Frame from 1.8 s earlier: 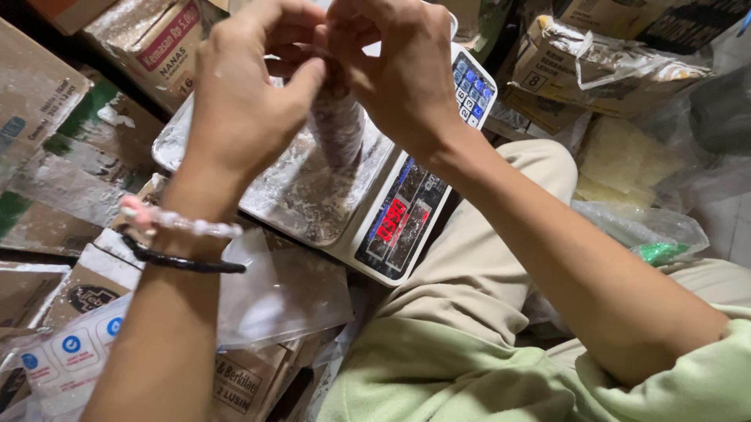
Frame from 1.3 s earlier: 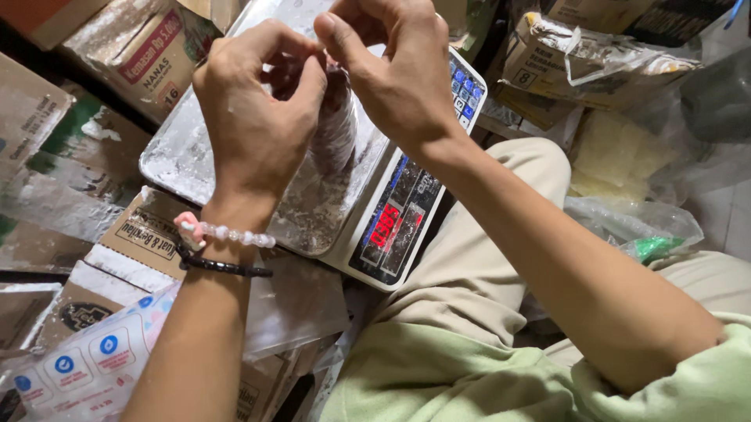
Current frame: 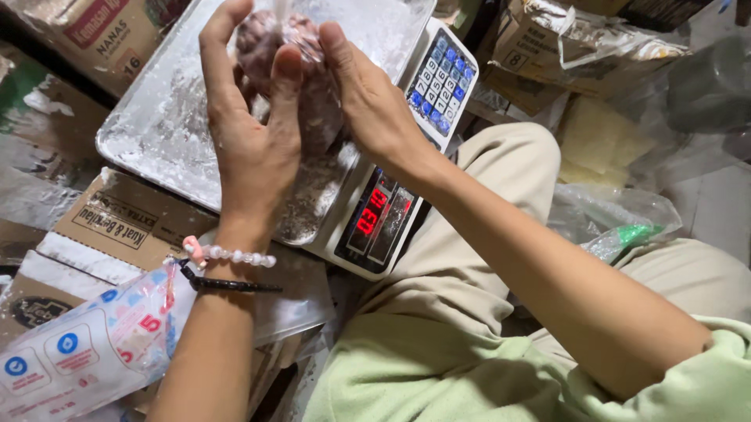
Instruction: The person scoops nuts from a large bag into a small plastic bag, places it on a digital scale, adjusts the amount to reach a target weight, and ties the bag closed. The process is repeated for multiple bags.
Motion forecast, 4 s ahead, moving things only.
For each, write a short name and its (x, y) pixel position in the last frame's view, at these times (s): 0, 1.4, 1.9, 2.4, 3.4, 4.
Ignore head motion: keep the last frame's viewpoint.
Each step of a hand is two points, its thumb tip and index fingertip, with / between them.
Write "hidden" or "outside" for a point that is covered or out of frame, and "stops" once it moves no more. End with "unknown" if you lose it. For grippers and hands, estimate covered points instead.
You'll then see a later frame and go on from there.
small clear bag filled with peanuts: (293, 80) (355, 146) (436, 164) (520, 195) (628, 285) (663, 359)
left hand: (310, 70)/(252, 19) (337, 97)/(322, 89) (460, 118)/(453, 115) (592, 163)/(566, 146) (734, 260)/(703, 255) outside
right hand: (340, 37)/(305, 47) (390, 73)/(363, 87) (542, 112)/(458, 114) (674, 173)/(568, 156) outside/(739, 276) outside

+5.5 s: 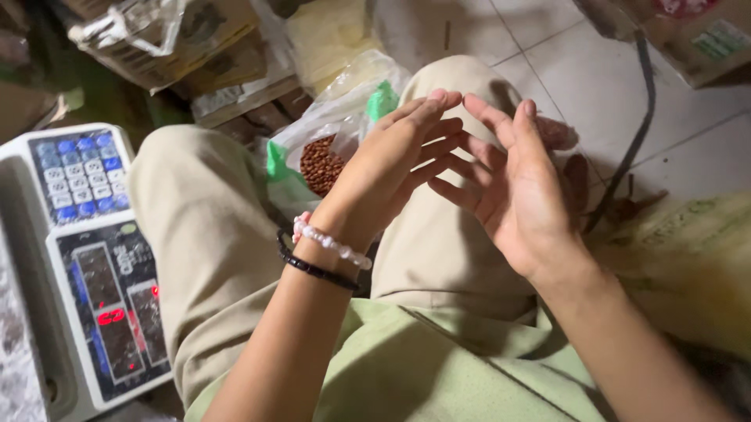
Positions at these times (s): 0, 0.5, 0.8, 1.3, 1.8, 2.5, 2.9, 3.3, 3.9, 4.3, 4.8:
small empty clear plastic bag: hidden hidden hidden hidden outside outside outside outside (81, 297) (215, 206) (259, 153)
left hand: (438, 99)/(463, 105) (307, 132)/(336, 124) (219, 172)/(252, 157) (58, 323)/(92, 283) outside outside outside outside outside (108, 247)/(29, 235) (226, 159)/(215, 153)
right hand: (535, 107)/(466, 102) (384, 117)/(336, 122) (273, 149)/(242, 161) (67, 302)/(79, 302) outside outside outside (0, 297)/(45, 307) (144, 194)/(151, 194) (210, 149)/(223, 152) (269, 113)/(280, 112)

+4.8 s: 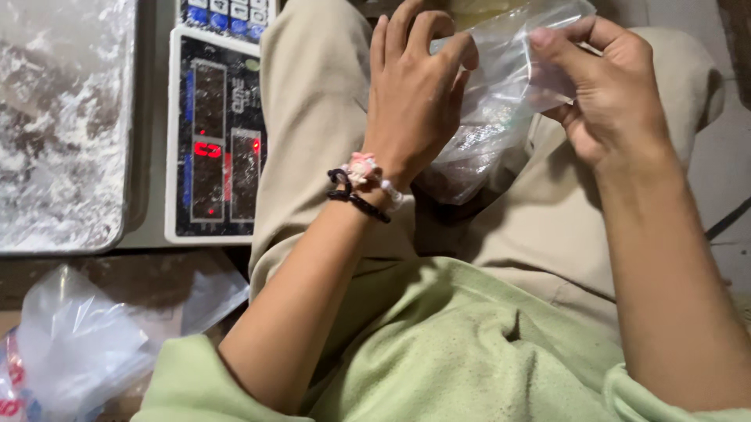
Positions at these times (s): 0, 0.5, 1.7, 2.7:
small empty clear plastic bag: (505, 73) (526, 49) (476, 112) (487, 107)
left hand: (464, 61)/(467, 48) (547, 41)/(518, 20) (447, 79)/(446, 79) (459, 83)/(473, 92)
right hand: (540, 31)/(550, 36) (521, 49)/(540, 58) (493, 108)/(496, 102) (516, 72)/(491, 88)

